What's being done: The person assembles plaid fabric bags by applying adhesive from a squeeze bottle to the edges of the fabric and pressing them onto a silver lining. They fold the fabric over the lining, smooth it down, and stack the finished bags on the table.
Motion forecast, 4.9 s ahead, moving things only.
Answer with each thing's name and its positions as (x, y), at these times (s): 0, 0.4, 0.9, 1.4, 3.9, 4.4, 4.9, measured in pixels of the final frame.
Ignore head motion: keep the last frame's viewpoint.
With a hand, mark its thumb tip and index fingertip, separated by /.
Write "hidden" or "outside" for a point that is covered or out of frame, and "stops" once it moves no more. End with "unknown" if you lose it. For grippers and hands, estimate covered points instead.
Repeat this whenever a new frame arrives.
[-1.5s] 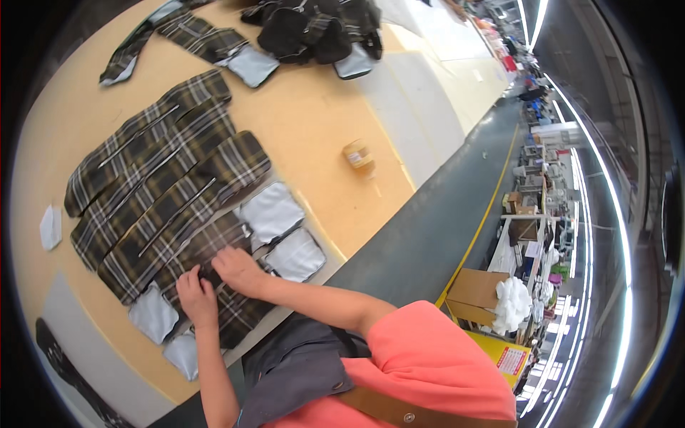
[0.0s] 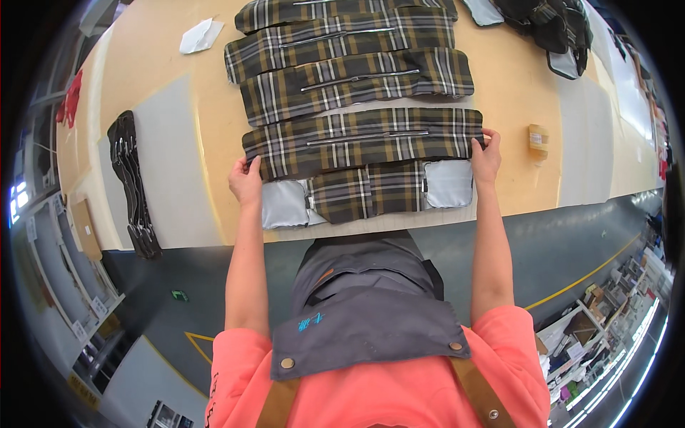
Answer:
left hand: (257, 156)/(252, 156) (368, 217)/(360, 198) (335, 209)/(337, 200) (272, 203)/(272, 202) unknown
right hand: (474, 140)/(484, 130) (383, 206)/(388, 192) (434, 191)/(433, 190) (465, 182)/(467, 178) (395, 51)/(405, 26) (394, 10)/outside (429, 1)/outside

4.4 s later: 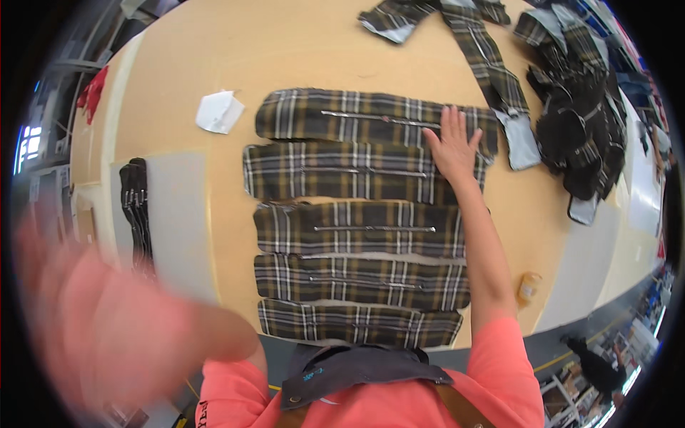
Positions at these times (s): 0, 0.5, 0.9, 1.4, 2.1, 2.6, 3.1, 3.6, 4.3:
plaid fabric panel with zipper: (377, 119) (382, 121) (385, 113) (374, 164) (371, 215) (374, 204) (369, 270) (370, 289) (349, 346)
plaid fabric panel with zipper: (367, 228) (367, 228) (367, 228) (367, 228) (368, 253) (370, 247) hidden hidden hidden
plaid fabric panel with zipper: (362, 280) (362, 280) (362, 280) (362, 280) (362, 280) (362, 280) (363, 304) (360, 327) hidden
right hand: (431, 133)/(453, 108) (470, 128)/(486, 115) (495, 127)/(501, 128) (485, 169)/(491, 167) (472, 213)/(474, 204) (481, 211)/(488, 197) (465, 273)/(471, 261) (479, 297)/(481, 283) (452, 353)/(469, 317)

